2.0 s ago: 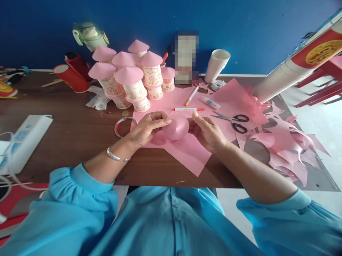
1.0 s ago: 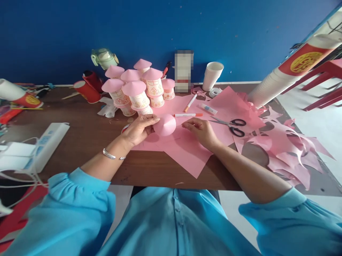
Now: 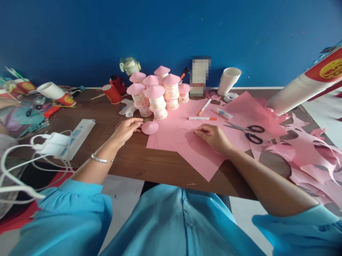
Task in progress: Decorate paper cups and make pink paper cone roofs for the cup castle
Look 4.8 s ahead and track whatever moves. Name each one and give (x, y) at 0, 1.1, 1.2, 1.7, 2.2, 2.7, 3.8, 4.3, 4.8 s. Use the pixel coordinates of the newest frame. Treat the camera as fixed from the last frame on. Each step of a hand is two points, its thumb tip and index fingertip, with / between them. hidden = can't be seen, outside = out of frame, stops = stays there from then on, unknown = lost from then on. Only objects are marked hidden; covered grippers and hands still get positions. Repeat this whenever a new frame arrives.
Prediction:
left hand: (144, 123)/(143, 121) (184, 143)/(193, 136) (184, 142)/(192, 136) (182, 138)/(190, 132) (187, 144)/(189, 132) (185, 144)/(188, 132) (189, 129)/(195, 119) (234, 71)/(228, 70) (232, 72)/(229, 68)
right hand: (196, 131)/(195, 134) (197, 186)/(189, 162) (194, 164)/(194, 141) (199, 154)/(197, 140) (189, 144)/(193, 130) (203, 118)/(196, 113) (232, 77)/(229, 82) (225, 82)/(226, 76) (222, 82)/(224, 76)

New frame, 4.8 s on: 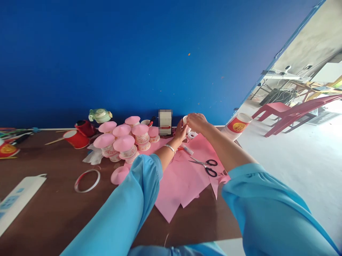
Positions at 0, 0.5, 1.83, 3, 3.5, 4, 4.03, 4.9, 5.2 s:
plain white paper cup: (185, 120) (190, 108) (161, 174) stops
left hand: (189, 121)/(188, 117) (191, 124)/(185, 118) (161, 184)/(162, 167) (161, 186)/(163, 166) (161, 185)/(164, 169) (161, 185)/(163, 166) stops
right hand: (185, 125)/(185, 120) (197, 112)/(194, 114) (170, 164)/(168, 165) (174, 143)/(174, 138) (173, 142)/(174, 137) (174, 141)/(174, 137) (175, 139)/(175, 136) (175, 153)/(174, 152) (178, 148)/(174, 147)

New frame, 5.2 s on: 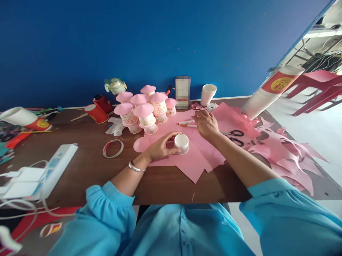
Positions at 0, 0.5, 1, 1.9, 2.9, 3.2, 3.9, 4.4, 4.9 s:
white marker with red cap: (187, 122) (185, 114) (179, 131) (180, 129) (177, 132) (180, 133) hidden hidden (186, 132)
white marker with orange cap: (189, 126) (189, 126) (189, 126) hidden (189, 126) (196, 118) (185, 131) (187, 127) (190, 125)
left hand: (181, 152)/(181, 135) (172, 133)/(173, 129) (174, 135)/(177, 133) (174, 134)/(175, 133) (172, 135)/(172, 134) (171, 139)/(172, 131) (174, 136)/(175, 131) (176, 134)/(175, 136) (177, 136)/(175, 137)
right hand: (196, 121)/(191, 120) (193, 120)/(190, 119) (187, 127)/(184, 128) (190, 123)/(187, 125) (194, 126)/(192, 127) (197, 121)/(197, 120) (185, 132)/(185, 132) (194, 117)/(191, 123) (196, 112)/(193, 123)

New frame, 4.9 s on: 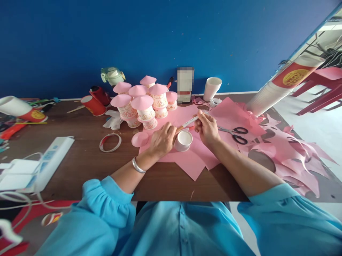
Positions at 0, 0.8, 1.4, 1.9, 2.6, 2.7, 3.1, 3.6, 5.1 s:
plain white paper cup: (184, 140) (184, 140) (184, 141) (176, 133) stops
white marker with orange cap: (191, 120) (196, 114) (204, 113) (211, 112) (206, 140) (208, 144) (209, 148) (211, 154) (210, 154)
left hand: (177, 131)/(175, 133) (174, 130)/(172, 130) (185, 151)/(185, 127) (171, 130)/(183, 127) (185, 144)/(192, 131) (186, 146)/(192, 129) (184, 149)/(191, 126) stops
right hand: (199, 106)/(194, 118) (205, 107)/(209, 113) (205, 106)/(209, 112) (206, 105)/(207, 110) (197, 141)/(191, 138) (198, 144)/(192, 143) (195, 145)/(194, 139) (196, 146)/(195, 150) (194, 146)/(195, 150)

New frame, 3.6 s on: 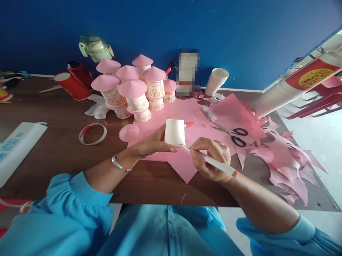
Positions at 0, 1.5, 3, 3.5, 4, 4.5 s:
white marker with orange cap: (211, 161) (210, 160) (205, 159) (205, 160) (209, 152) (207, 159)
left hand: (181, 151)/(189, 122) (180, 151)/(188, 122) (180, 151)/(188, 122) (180, 151)/(188, 122) (175, 143)/(184, 119) (178, 147)/(187, 123)
right hand: (193, 149)/(193, 154) (192, 149)/(192, 154) (189, 148)/(188, 149) (189, 148)/(188, 153) (192, 146)/(192, 143) (189, 152)/(188, 149)

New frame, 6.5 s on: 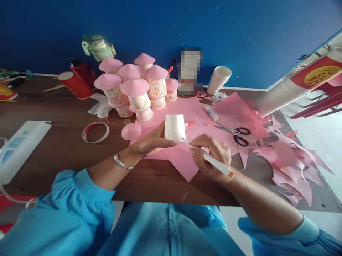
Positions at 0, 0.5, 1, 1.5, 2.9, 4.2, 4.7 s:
white marker with orange cap: (208, 158) (207, 157) (210, 158) (210, 150) (206, 159) (217, 152) (207, 160)
right hand: (193, 147)/(191, 148) (192, 146)/(190, 148) (194, 146)/(192, 150) (194, 142)/(193, 139) (188, 148)/(188, 150) (197, 144)/(197, 141) (190, 149)/(189, 150)

